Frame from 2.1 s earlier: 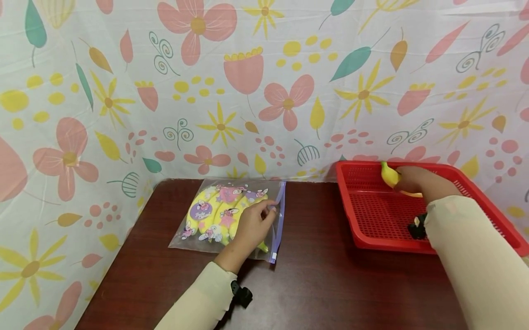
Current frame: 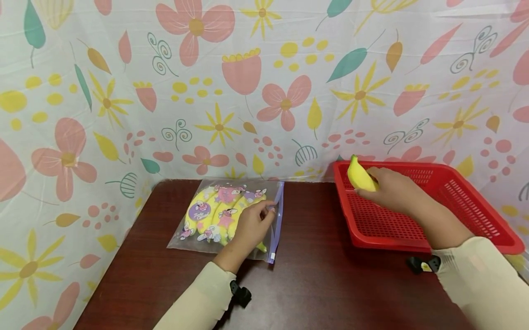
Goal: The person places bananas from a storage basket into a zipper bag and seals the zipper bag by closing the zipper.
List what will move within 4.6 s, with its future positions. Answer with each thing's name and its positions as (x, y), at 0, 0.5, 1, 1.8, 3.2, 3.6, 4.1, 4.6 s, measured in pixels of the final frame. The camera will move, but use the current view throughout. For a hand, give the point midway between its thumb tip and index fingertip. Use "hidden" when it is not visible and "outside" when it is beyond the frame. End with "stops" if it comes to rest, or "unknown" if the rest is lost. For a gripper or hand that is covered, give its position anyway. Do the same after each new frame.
yellow banana: (366, 183) (350, 189) (339, 198) (327, 206) (302, 234) (295, 237) (286, 236) (279, 235)
right hand: (367, 188) (353, 196) (343, 205) (328, 210) (304, 220) (297, 220) (287, 217) (282, 215)

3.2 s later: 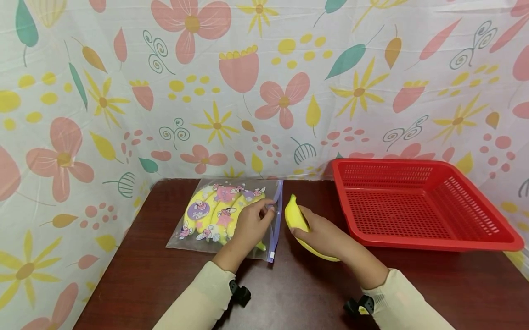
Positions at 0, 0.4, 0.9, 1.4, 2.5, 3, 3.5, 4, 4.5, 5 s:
yellow banana: (301, 233) (294, 236) (285, 235) (278, 234) (265, 228) (262, 228) hidden hidden hidden hidden
left hand: (283, 205) (283, 205) (283, 204) (283, 204) (282, 200) (282, 200) (282, 200) (284, 203) (281, 201) (280, 221)
right hand: (303, 218) (296, 219) (286, 216) (281, 214) (273, 208) (272, 213) (272, 214) (268, 223) (275, 236) (274, 236)

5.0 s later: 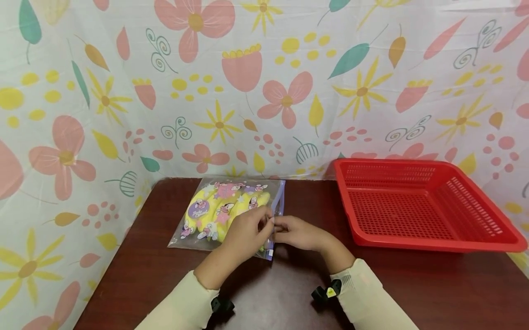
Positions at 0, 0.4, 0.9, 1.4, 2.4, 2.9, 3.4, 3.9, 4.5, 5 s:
yellow banana: hidden (252, 210) (254, 210) (254, 211) (252, 211) (248, 205) (244, 206) (259, 202) (269, 201) (274, 202)
clear zipper bag with cartoon print: (229, 216) (229, 215) (228, 214) (228, 213) (226, 212) (225, 211) (234, 212) (238, 211) (254, 202) (267, 204)
left hand: (282, 221) (282, 246) (279, 250) (271, 241) (255, 242) (238, 237) (218, 226) (200, 208) (201, 179) (216, 178)
right hand: (276, 236) (276, 235) (273, 228) (272, 223) (293, 204) (290, 208) (290, 204) (299, 189) (314, 166) (330, 168)

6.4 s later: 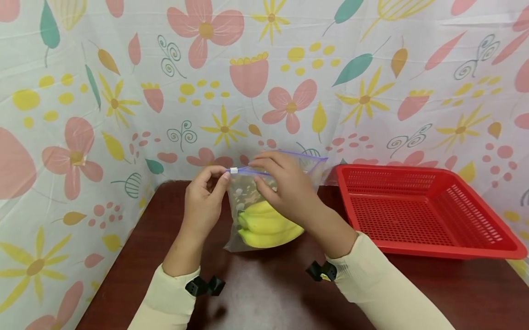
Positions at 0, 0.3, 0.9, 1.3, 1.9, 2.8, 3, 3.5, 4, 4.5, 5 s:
left hand: (238, 173) (239, 175) (242, 179) (242, 179) (243, 180) (241, 179) (240, 179) (240, 179) (242, 180) (250, 184) (248, 185)
right hand: (261, 173) (246, 175) (241, 177) (242, 178) (243, 178) (249, 177) (249, 177) (253, 176) stops

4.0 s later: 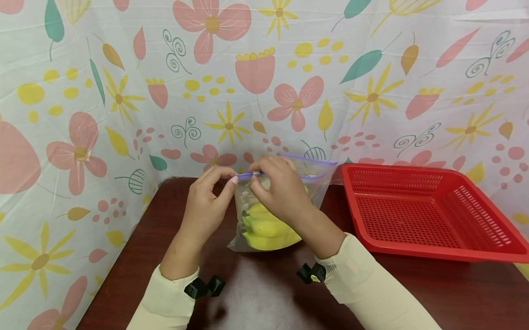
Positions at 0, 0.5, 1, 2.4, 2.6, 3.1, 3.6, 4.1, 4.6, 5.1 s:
right hand: (260, 175) (256, 178) (258, 178) (267, 178) (268, 178) (270, 177) (272, 177) (276, 177) stops

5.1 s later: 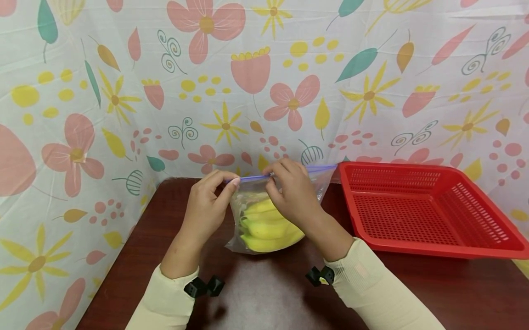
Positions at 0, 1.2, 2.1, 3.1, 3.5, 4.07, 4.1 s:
right hand: (276, 178) (282, 177) (286, 178) (291, 177) (292, 177) stops

